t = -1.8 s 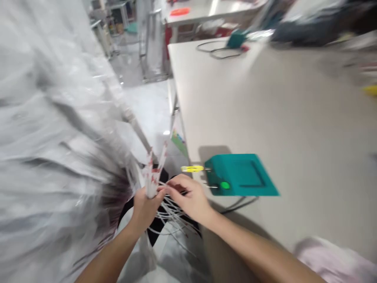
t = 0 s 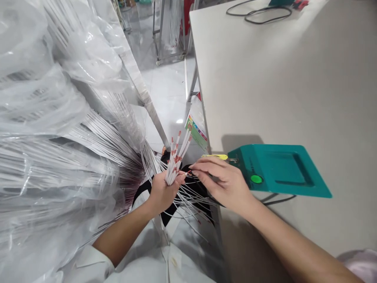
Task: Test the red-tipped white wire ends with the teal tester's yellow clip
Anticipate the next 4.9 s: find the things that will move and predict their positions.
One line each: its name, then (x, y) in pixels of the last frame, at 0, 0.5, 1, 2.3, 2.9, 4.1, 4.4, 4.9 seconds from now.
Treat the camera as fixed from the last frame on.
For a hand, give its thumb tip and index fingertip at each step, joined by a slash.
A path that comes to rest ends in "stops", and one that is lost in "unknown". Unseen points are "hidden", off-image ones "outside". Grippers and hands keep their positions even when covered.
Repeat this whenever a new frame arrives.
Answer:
bundle of red-tipped white wires: (172, 173) (170, 173) (167, 170) (172, 173) (167, 172) (164, 171) (169, 174) (174, 179)
left hand: (186, 174)/(186, 182) (189, 182)/(186, 191) (187, 177)/(186, 180) (189, 175)/(187, 185) (185, 175)/(185, 184) (181, 172)/(183, 179) (187, 176)/(188, 183) (181, 179)/(184, 187)
right hand: (197, 171)/(190, 171) (190, 182)/(188, 185) (188, 174)/(186, 175) (191, 176)/(186, 174) (190, 171)/(185, 172) (189, 171)/(185, 166) (190, 175)/(184, 175) (186, 177)/(192, 187)

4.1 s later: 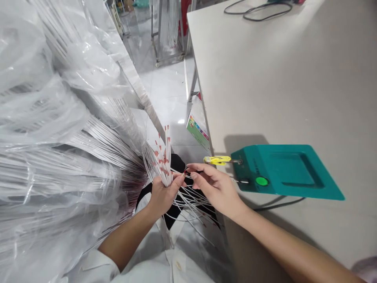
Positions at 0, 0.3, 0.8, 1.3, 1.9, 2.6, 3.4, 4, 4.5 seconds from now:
bundle of red-tipped white wires: (166, 175) (171, 178) (176, 183) (172, 180) (180, 164) (189, 158) (192, 159) (180, 160) (185, 164)
yellow clip: (218, 160) (218, 160) (218, 160) (218, 160) (218, 160) (216, 158) (216, 156) (208, 153) (208, 153)
left hand: (183, 176)/(185, 182) (190, 179)/(191, 187) (183, 183)/(187, 190) (183, 183)/(186, 186) (194, 169)/(193, 157) (207, 162)/(205, 154) (208, 165)/(206, 155) (197, 163)/(193, 157) (202, 173)/(203, 161)
right hand: (191, 174)/(187, 169) (192, 179)/(186, 179) (188, 181)/(195, 191) (188, 180)/(183, 183) (222, 166)/(217, 158) (225, 157)/(227, 165) (219, 161)/(215, 148) (216, 164)/(212, 153) (210, 169)/(202, 168)

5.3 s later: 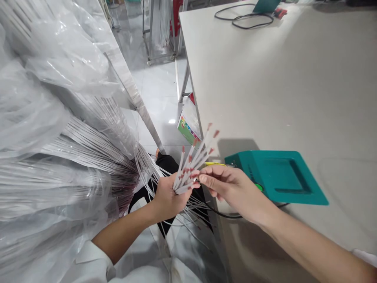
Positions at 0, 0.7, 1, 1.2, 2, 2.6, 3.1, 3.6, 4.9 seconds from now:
bundle of red-tipped white wires: (183, 181) (182, 170) (183, 163) (182, 162) (185, 165) (175, 178) (184, 200) (172, 185) (168, 179)
left hand: (193, 184)/(198, 180) (197, 177)/(199, 167) (200, 169)/(199, 158) (200, 169)/(200, 159) (200, 171)/(200, 161) (188, 187)/(191, 191) (188, 213)/(187, 215) (188, 198)/(188, 197) (184, 185)/(188, 188)
right hand: (200, 173)/(197, 179) (221, 168)/(219, 161) (224, 164)/(222, 163) (223, 163)/(218, 163) (215, 170)/(213, 155) (198, 189)/(191, 180) (200, 208)/(194, 208) (188, 206)/(182, 200) (191, 186)/(187, 183)

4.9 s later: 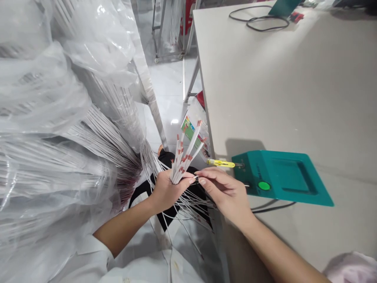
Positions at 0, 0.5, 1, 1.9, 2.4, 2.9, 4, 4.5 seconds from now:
bundle of red-tipped white wires: (178, 171) (189, 179) (178, 167) (181, 173) (184, 175) (175, 169) (180, 175) (178, 173)
left hand: (194, 178)/(197, 181) (195, 185)/(191, 193) (193, 175)/(190, 183) (194, 181)/(195, 185) (195, 184)/(194, 186) unknown
right hand: (201, 179)/(197, 176) (209, 185)/(197, 184) (204, 181)/(199, 177) (206, 177)/(200, 175) (201, 180)/(198, 181) (197, 178)/(196, 178) (200, 180)/(194, 177) (202, 173)/(197, 172)

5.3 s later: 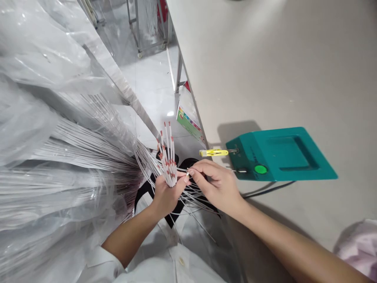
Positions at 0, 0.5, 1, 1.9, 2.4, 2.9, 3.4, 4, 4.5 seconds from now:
bundle of red-tipped white wires: (170, 175) (163, 171) (171, 176) (176, 175) (177, 160) (183, 150) (188, 153) (180, 155) (180, 163)
left hand: (187, 176)/(189, 182) (180, 171)/(182, 175) (186, 178)/(189, 185) (189, 181)/(192, 186) (192, 166)/(193, 154) (202, 156)/(200, 144) (204, 160)/(202, 148) (197, 160)/(192, 149) (191, 171)/(192, 176)
right hand: (192, 171)/(189, 177) (194, 173)/(189, 171) (190, 177)/(188, 177) (194, 177)/(189, 178) (226, 159)/(216, 151) (224, 149)/(226, 156) (224, 150)/(224, 154) (213, 159)/(212, 143) (198, 165)/(193, 164)

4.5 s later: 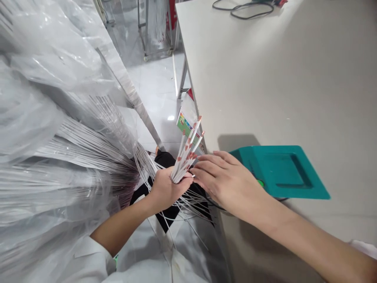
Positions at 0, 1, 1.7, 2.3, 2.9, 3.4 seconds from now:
bundle of red-tipped white wires: (180, 170) (174, 179) (164, 174) (168, 177) (160, 177) (158, 178)
left hand: (190, 179)/(191, 184) (185, 191)/(183, 192) (177, 177)/(181, 177) (178, 181)/(180, 185) (175, 180)/(177, 188) (176, 186)/(174, 197)
right hand: (198, 173)/(192, 172) (181, 182)/(178, 182) (176, 184)/(173, 188) (181, 179)/(180, 182) (185, 177)/(181, 179) (178, 187)/(176, 189)

